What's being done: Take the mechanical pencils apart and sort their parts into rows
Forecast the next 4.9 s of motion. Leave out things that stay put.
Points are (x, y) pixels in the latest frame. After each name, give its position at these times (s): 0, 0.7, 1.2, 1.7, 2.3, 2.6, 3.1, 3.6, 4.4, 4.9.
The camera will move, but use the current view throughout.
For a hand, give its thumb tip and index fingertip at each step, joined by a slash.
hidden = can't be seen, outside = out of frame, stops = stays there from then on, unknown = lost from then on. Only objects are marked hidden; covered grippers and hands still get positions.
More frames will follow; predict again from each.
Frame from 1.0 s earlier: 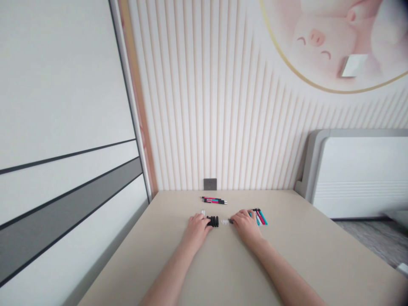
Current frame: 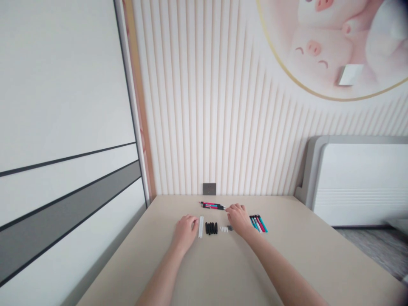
pink mechanical pencil barrel: (212, 207) (213, 210) (215, 215) (215, 223) (216, 221) (217, 220) (216, 222) (221, 224) (222, 225) (220, 219)
left hand: (197, 221)/(199, 224) (196, 221)/(199, 222) (202, 220)/(205, 211) (205, 221)/(206, 223) (204, 219)/(205, 218) (204, 219)/(206, 219) (206, 221)/(207, 216) (209, 224)/(209, 228) (210, 224)/(209, 231) (207, 219)/(208, 220)
right hand: (230, 213)/(227, 213) (225, 210)/(223, 210) (231, 219)/(227, 219) (234, 223)/(229, 225) (234, 223)/(232, 233) (235, 225)/(233, 234) (235, 229)/(233, 236) (238, 224)/(236, 229) (236, 224)/(238, 235) (237, 219)/(233, 219)

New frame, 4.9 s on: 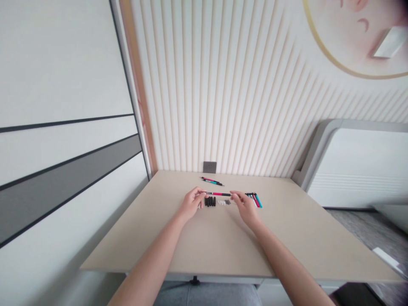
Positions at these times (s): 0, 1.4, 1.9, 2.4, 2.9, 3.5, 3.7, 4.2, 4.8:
pink mechanical pencil barrel: (217, 194) (218, 196) (215, 192) (215, 193) (215, 194) (220, 201) stops
small metal pencil tip: hidden (232, 196) (244, 196) (242, 203) (241, 202) hidden hidden hidden hidden
left hand: (205, 193)/(206, 194) (206, 194)/(206, 197) (203, 191)/(203, 195) (203, 192)/(204, 195) (204, 193)/(204, 195) (210, 199)/(209, 201) (209, 199)/(208, 203) (210, 202)/(211, 201) (209, 202)/(207, 211)
right hand: (234, 195)/(230, 195) (232, 198)/(230, 195) (244, 197)/(243, 193) (244, 205)/(243, 204) (243, 204)/(242, 202) (230, 202)/(227, 206) (231, 201)/(228, 204) (230, 202)/(226, 202) (229, 205)/(228, 208)

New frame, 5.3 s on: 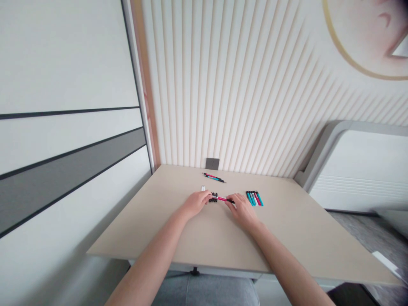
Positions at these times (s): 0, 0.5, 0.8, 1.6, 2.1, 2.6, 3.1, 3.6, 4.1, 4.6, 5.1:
pink mechanical pencil barrel: (221, 199) (220, 198) (221, 198) (221, 199) (207, 180) (221, 203) (222, 205) (196, 180) (202, 183) stops
left hand: (212, 196)/(210, 203) (210, 195)/(209, 202) (210, 195)/(209, 202) (211, 195)/(210, 203) (198, 182)/(199, 190) (215, 200)/(212, 208) (216, 199)/(213, 203) (194, 182)/(194, 180) (199, 186)/(200, 183) stops
right hand: (227, 202)/(226, 202) (229, 201)/(226, 201) (228, 201)/(226, 203) (228, 202)/(225, 204) (230, 207)/(228, 209) (226, 209)/(223, 201) (224, 210)/(222, 211) (226, 207)/(221, 206) (235, 197)/(233, 197) (248, 193)/(245, 192) (228, 200)/(226, 201)

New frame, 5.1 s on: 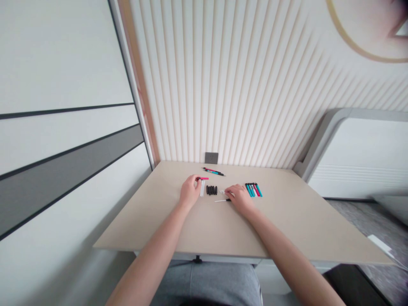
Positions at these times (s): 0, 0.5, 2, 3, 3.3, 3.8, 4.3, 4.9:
pink mechanical pencil barrel: (202, 178) (203, 179) (204, 179) (227, 184) (264, 183) (263, 189) (262, 188) hidden
left hand: (199, 181)/(201, 179) (199, 181)/(201, 179) (201, 182)/(203, 180) (211, 187)/(213, 182) (212, 190)/(215, 191) stops
right hand: (227, 193)/(225, 194) (220, 193)/(220, 196) (220, 191)/(220, 191) (228, 185)/(226, 183) (264, 186)/(263, 191) (264, 188)/(263, 192) (263, 181)/(261, 179) (256, 183)/(254, 185)

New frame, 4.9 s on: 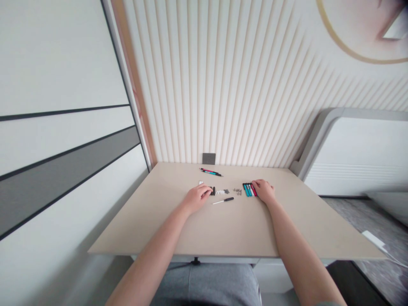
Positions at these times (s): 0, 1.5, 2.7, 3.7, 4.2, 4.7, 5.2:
left hand: (210, 192)/(213, 194) (211, 194)/(213, 195) (210, 194)/(213, 196) (211, 195)/(214, 196) (211, 196)/(215, 197) (216, 203)/(218, 204) (213, 200)/(217, 201)
right hand: (254, 183)/(251, 185) (242, 187)/(241, 183) (243, 187)/(241, 184) (249, 182)/(244, 183) (250, 181)/(246, 181) (264, 175)/(260, 174) (221, 203)/(220, 201)

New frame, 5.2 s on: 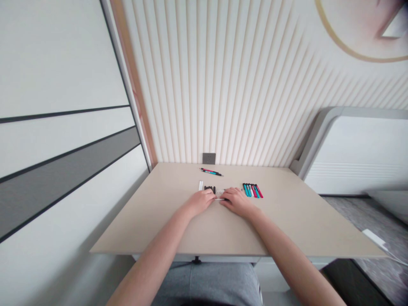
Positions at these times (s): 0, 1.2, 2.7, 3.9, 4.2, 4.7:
black pencil grip: (226, 200) (232, 200) (233, 195) (230, 195) (228, 191) (212, 190)
thin white lead tube: (219, 200) (194, 182) (202, 188) hidden hidden hidden
left hand: (213, 200)/(217, 201) (190, 185)/(191, 188) (204, 195)/(206, 185) stops
right hand: (221, 202)/(220, 200) (226, 199)/(223, 201) (233, 197)/(227, 196) (230, 198)/(225, 196) (228, 195)/(227, 192) (213, 193)/(210, 191)

